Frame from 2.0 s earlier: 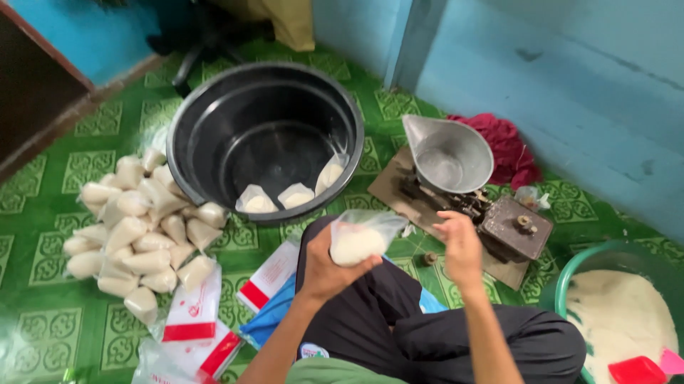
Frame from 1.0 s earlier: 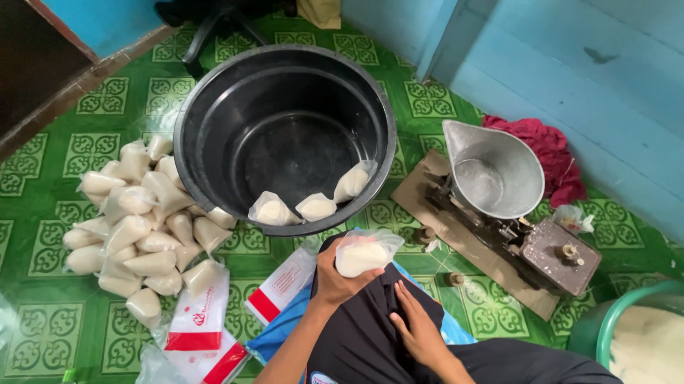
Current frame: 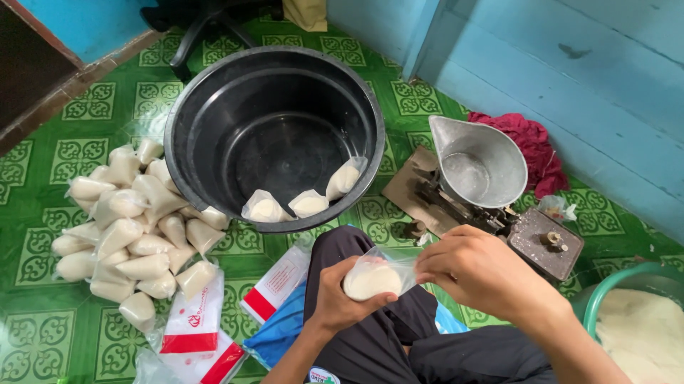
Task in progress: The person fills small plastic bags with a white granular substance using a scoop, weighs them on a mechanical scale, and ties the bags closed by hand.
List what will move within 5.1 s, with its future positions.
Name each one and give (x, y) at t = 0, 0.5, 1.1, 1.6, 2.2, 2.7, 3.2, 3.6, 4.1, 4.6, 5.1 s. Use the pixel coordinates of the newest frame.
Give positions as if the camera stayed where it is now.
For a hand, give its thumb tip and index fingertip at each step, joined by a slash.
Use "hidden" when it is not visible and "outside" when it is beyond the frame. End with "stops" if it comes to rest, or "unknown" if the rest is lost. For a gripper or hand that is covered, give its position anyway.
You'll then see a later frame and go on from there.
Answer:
clear plastic bag of white granules: (375, 277) (364, 287) (362, 308) (378, 324) (366, 272) (364, 267) (394, 269) (379, 287) (373, 290) (372, 281) (366, 294)
left hand: (394, 296)/(380, 262) (394, 297)/(380, 274) (385, 321)/(369, 301) (396, 341)/(381, 325) (386, 284)/(366, 259) (386, 292)/(357, 256) (383, 327)/(363, 236) (400, 333)/(395, 283) (400, 321)/(391, 268) (396, 301)/(382, 265) (410, 308)/(391, 291)
right hand: (419, 279)/(419, 273) (361, 273)/(392, 247) (358, 283)/(404, 279) (388, 312)/(438, 289) (480, 257)/(438, 213) (398, 286)/(369, 261) (388, 308)/(368, 287) (386, 241)/(367, 233) (402, 284)/(410, 290) (413, 273)/(401, 244) (352, 268)/(397, 266)

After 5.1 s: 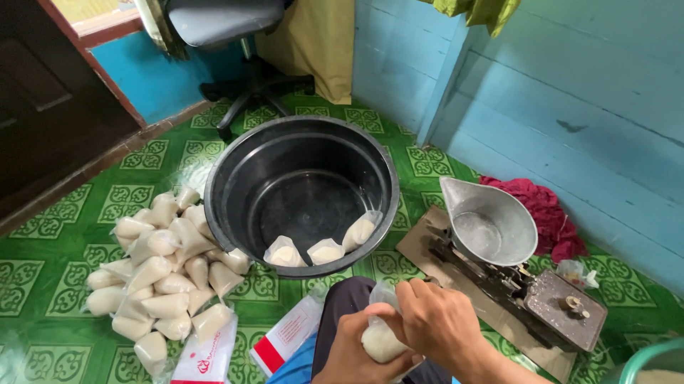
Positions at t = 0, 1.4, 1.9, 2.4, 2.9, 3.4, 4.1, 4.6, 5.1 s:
clear plastic bag of white granules: (383, 336) (375, 308) (367, 322) (362, 327) (362, 327) (368, 318) (369, 322) (361, 327) (374, 331)
left hand: (425, 352)/(407, 334) (393, 322)/(377, 292) (380, 342)/(364, 287) (360, 310)/(355, 310) (396, 330)/(374, 271) (374, 321)/(345, 320) (376, 319)/(357, 307) (362, 322)/(352, 302) (369, 323)/(359, 313)
right hand: (370, 309)/(413, 312) (405, 316)/(402, 273) (391, 304)/(389, 303) (386, 307)/(388, 303) (384, 303)/(386, 298) (389, 303)/(390, 300) (400, 327)/(394, 276) (374, 319)/(393, 323) (390, 320)/(398, 316)

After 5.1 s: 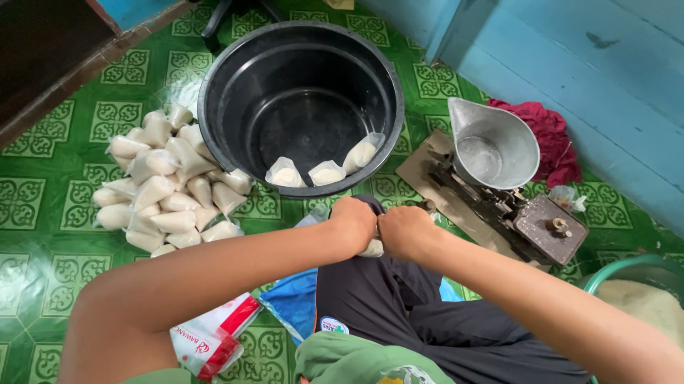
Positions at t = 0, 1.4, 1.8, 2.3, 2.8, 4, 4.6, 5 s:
clear plastic bag of white granules: (372, 246) (381, 261) (390, 255) (383, 225) (379, 247) (384, 250) (395, 264) (394, 268)
left hand: (368, 239)/(358, 231) (365, 241)/(365, 254) (363, 242)/(365, 251) (359, 223)/(359, 237) (356, 238)/(354, 247) (389, 245)/(370, 255) (397, 248)/(384, 270) (389, 252)/(392, 278)
right hand: (388, 237)/(395, 233) (393, 247)/(396, 247) (403, 245)/(405, 246) (415, 229)/(414, 232) (402, 240)/(409, 248) (389, 245)/(417, 249) (401, 258)/(426, 263) (397, 253)/(417, 271)

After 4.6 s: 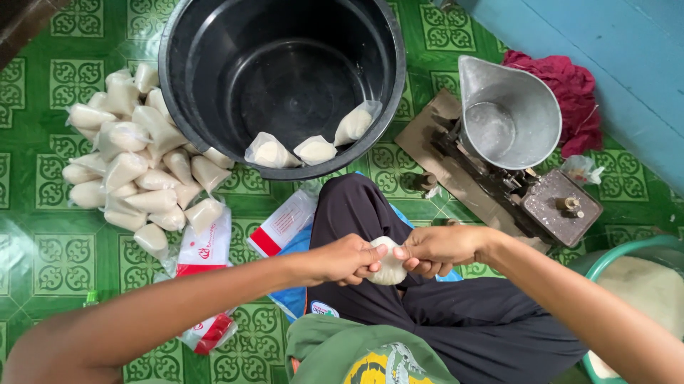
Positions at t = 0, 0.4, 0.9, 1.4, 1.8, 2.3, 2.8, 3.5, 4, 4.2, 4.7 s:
clear plastic bag of white granules: (386, 262) (384, 264) (378, 262) (391, 264) (506, 257) (659, 344) outside (528, 292) (500, 297) (502, 296) (501, 248)
left hand: (388, 245)/(374, 269) (380, 247)/(382, 275) (374, 251)/(370, 276) (391, 259)/(381, 283) (497, 243)/(475, 253) outside/(650, 343) outside (523, 273)/(481, 263) (487, 276)/(472, 283) (486, 281)/(475, 284) (508, 245)/(492, 247)
right hand: (392, 256)/(420, 263) (389, 248)/(409, 269) (389, 251)/(406, 275) (405, 273)/(413, 289) (486, 272)/(496, 274) (538, 312)/(524, 316) outside (567, 274)/(576, 280) (541, 287)/(544, 301) (531, 295)/(543, 312) (501, 246)/(494, 265)

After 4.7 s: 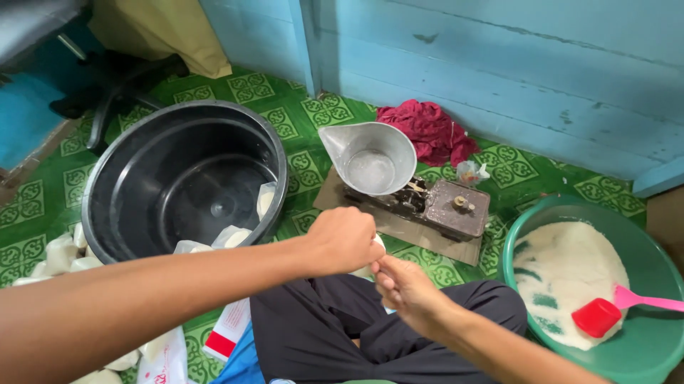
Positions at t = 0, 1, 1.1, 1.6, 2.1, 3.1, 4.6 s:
clear plastic bag of white granules: (372, 256) (321, 267) (304, 258) (269, 272) stops
left hand: (369, 251)/(363, 257) (315, 276)/(296, 287) (294, 259)/(282, 272) (257, 267)/(262, 285) (249, 268)/(266, 273) (255, 266)/(248, 249) (267, 265)/(257, 264)
right hand: (376, 254)/(376, 272) (339, 259)/(342, 253) (319, 252)/(335, 251) (283, 259)/(297, 271) (280, 255)/(293, 269) (271, 268)/(279, 249) (274, 263)/(268, 270)

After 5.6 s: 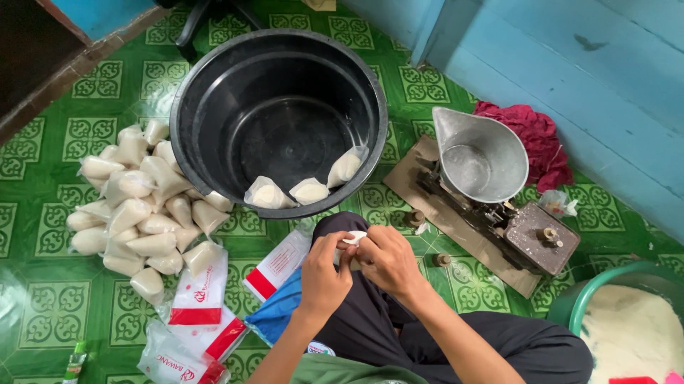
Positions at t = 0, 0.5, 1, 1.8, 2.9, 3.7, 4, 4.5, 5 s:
clear plastic bag of white granules: (352, 244) (358, 253) (356, 250) (356, 249) (358, 251) stops
left hand: (353, 247)/(353, 242) (368, 248)/(363, 242) (361, 241)/(349, 247) (353, 247)/(340, 245) (354, 241)/(347, 245) (361, 259)/(348, 256) (360, 263)/(353, 254) (354, 249)/(354, 261) (352, 252)/(352, 268)
right hand: (363, 244)/(366, 256) (367, 249)/(372, 260) (368, 246)/(364, 248) (371, 249)/(369, 248) (363, 252)/(370, 250) (374, 253)/(376, 252) (371, 252)/(370, 256) (366, 255)/(372, 253) (372, 247)/(378, 254)

